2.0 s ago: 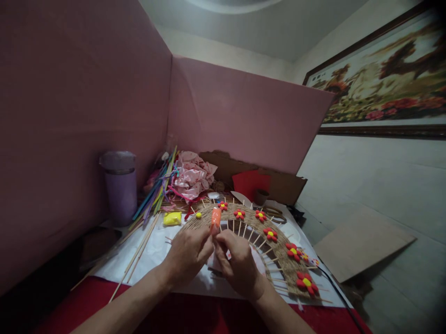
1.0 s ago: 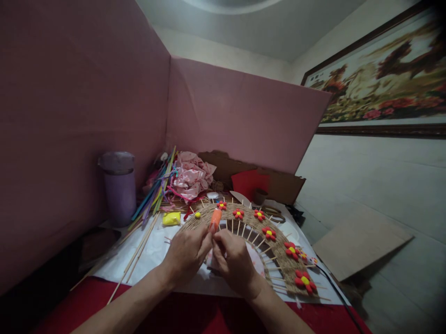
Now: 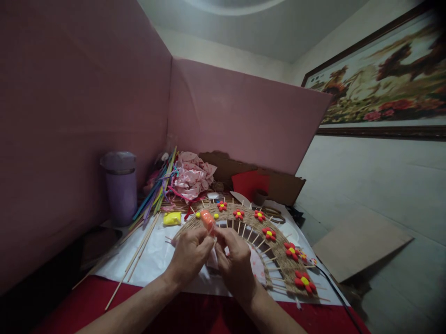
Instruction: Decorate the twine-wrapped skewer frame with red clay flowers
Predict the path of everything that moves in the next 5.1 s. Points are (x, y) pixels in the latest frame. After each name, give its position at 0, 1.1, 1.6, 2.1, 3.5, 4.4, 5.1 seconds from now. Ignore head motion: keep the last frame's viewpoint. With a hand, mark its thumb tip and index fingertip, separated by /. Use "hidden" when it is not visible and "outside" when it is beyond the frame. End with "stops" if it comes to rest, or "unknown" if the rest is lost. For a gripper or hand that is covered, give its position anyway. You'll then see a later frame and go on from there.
plastic packet of orange clay: (208, 221) (199, 237) (200, 235) (202, 234) (199, 239) (202, 243) (211, 228)
left hand: (211, 236)/(205, 250) (203, 214)/(197, 228) (201, 213)/(198, 230) (204, 214)/(201, 231) (203, 215)/(197, 235) (207, 220)/(199, 239) (212, 223)/(206, 217)
right hand: (218, 242)/(212, 235) (211, 243)/(207, 236) (214, 241)/(212, 236) (213, 238)/(207, 230) (211, 245)/(206, 243) (212, 246)/(208, 249) (231, 228)/(228, 235)

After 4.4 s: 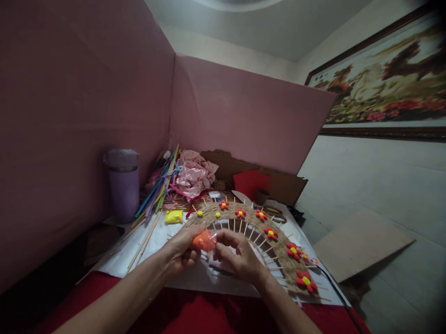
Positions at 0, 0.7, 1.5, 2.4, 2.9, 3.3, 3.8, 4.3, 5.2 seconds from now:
plastic packet of orange clay: (204, 241) (213, 226) (208, 232) (202, 235) (204, 234) (203, 236) (201, 234) (205, 235) (205, 237)
left hand: (209, 218)/(201, 237) (215, 221)/(208, 215) (210, 217)/(210, 232) (207, 216)/(204, 233) (206, 215)/(204, 234) (205, 214)/(202, 235) (205, 213)/(202, 231) (210, 216)/(204, 231) (212, 216)/(206, 232)
right hand: (214, 244)/(210, 247) (233, 227)/(230, 233) (225, 231)/(224, 230) (210, 247)/(211, 241) (215, 243)/(211, 231) (212, 248)/(211, 253) (213, 241)/(208, 236) (217, 240)/(213, 243) (216, 242)/(212, 246)

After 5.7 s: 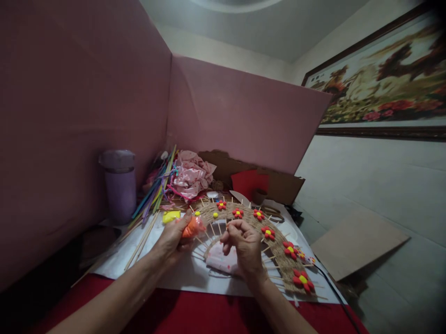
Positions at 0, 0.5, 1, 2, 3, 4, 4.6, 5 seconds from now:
plastic packet of orange clay: (194, 228) (199, 234) (200, 233) (198, 233) (198, 233) (203, 234) (202, 238) (201, 238)
left hand: (198, 211)/(196, 227) (202, 214)/(202, 233) (202, 213)/(200, 231) (200, 212)/(200, 231) (201, 212)/(199, 231) (209, 220)/(204, 233) (207, 220)/(203, 235) (203, 220)/(200, 235)
right hand: (226, 225)/(225, 230) (214, 234)/(213, 237) (230, 220)/(227, 224) (259, 208)/(255, 209) (213, 238)/(206, 230) (211, 241)/(207, 231) (208, 249)/(204, 241) (208, 250)/(203, 247)

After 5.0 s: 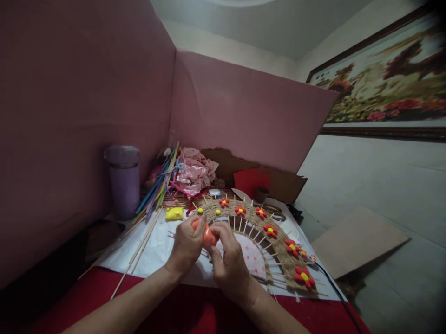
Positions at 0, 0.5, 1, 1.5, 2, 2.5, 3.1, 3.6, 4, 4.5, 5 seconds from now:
plastic packet of orange clay: (205, 234) (205, 233) (199, 227) (204, 231) (204, 235) (200, 226) (202, 229) stops
small lump of orange clay: hidden (219, 239) (218, 232) (218, 236) (219, 246) (227, 227) (231, 238) (235, 231) (227, 238) (235, 239) (230, 243)
right hand: (212, 246)/(208, 242) (220, 243)/(219, 243) (217, 240)/(211, 230) (210, 240)/(206, 232) (206, 245)/(210, 249) (231, 222)/(224, 229) (213, 236)/(217, 239) (223, 227)/(221, 228) (214, 233)/(217, 239) (221, 228)/(221, 232) (213, 235)/(212, 232)

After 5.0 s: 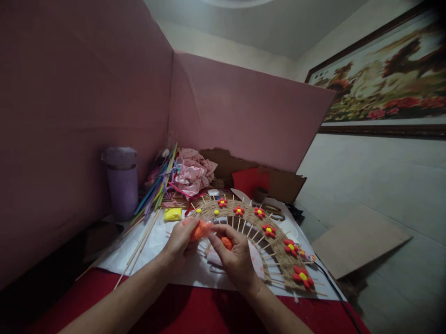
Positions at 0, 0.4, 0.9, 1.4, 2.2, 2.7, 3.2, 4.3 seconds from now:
plastic packet of orange clay: (200, 229) (205, 233) (209, 236) (202, 244) (198, 251) (196, 250) (195, 247) (214, 243)
small lump of orange clay: (226, 243) (232, 239) (236, 235) (228, 243) (228, 245) (225, 249) (225, 251) (238, 235)
left hand: (205, 214)/(200, 228) (212, 218)/(210, 229) (212, 220)/(215, 230) (210, 219)/(216, 225) (210, 228)/(206, 228) (210, 225)/(206, 226) (208, 223)/(204, 227) (216, 232)/(212, 234)
right hand: (210, 235)/(209, 233) (216, 231)/(213, 226) (222, 228)/(218, 224) (211, 242)/(210, 237) (213, 248)/(208, 240) (207, 250)/(204, 249) (208, 249)/(204, 238) (225, 227)/(224, 233)

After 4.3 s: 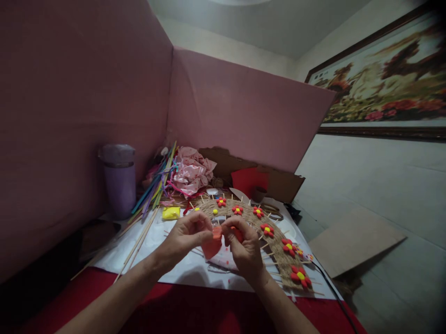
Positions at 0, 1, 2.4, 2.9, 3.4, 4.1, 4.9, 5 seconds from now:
small lump of orange clay: (236, 235) (231, 236) (234, 232) (234, 233) (232, 233) (226, 239) (232, 236) (231, 235)
left hand: (215, 232)/(210, 234) (218, 241)/(219, 242) (210, 224)/(208, 230) (213, 227)/(212, 225) (211, 232)/(217, 231) (207, 221)/(203, 223) (210, 232)/(200, 236) (209, 226)/(200, 228)
right hand: (224, 227)/(223, 233) (218, 230)/(220, 238) (218, 226)/(221, 234) (217, 229)/(217, 231) (216, 230)/(218, 234) (207, 242)/(207, 235) (215, 239)/(216, 237) (215, 236)/(215, 236)

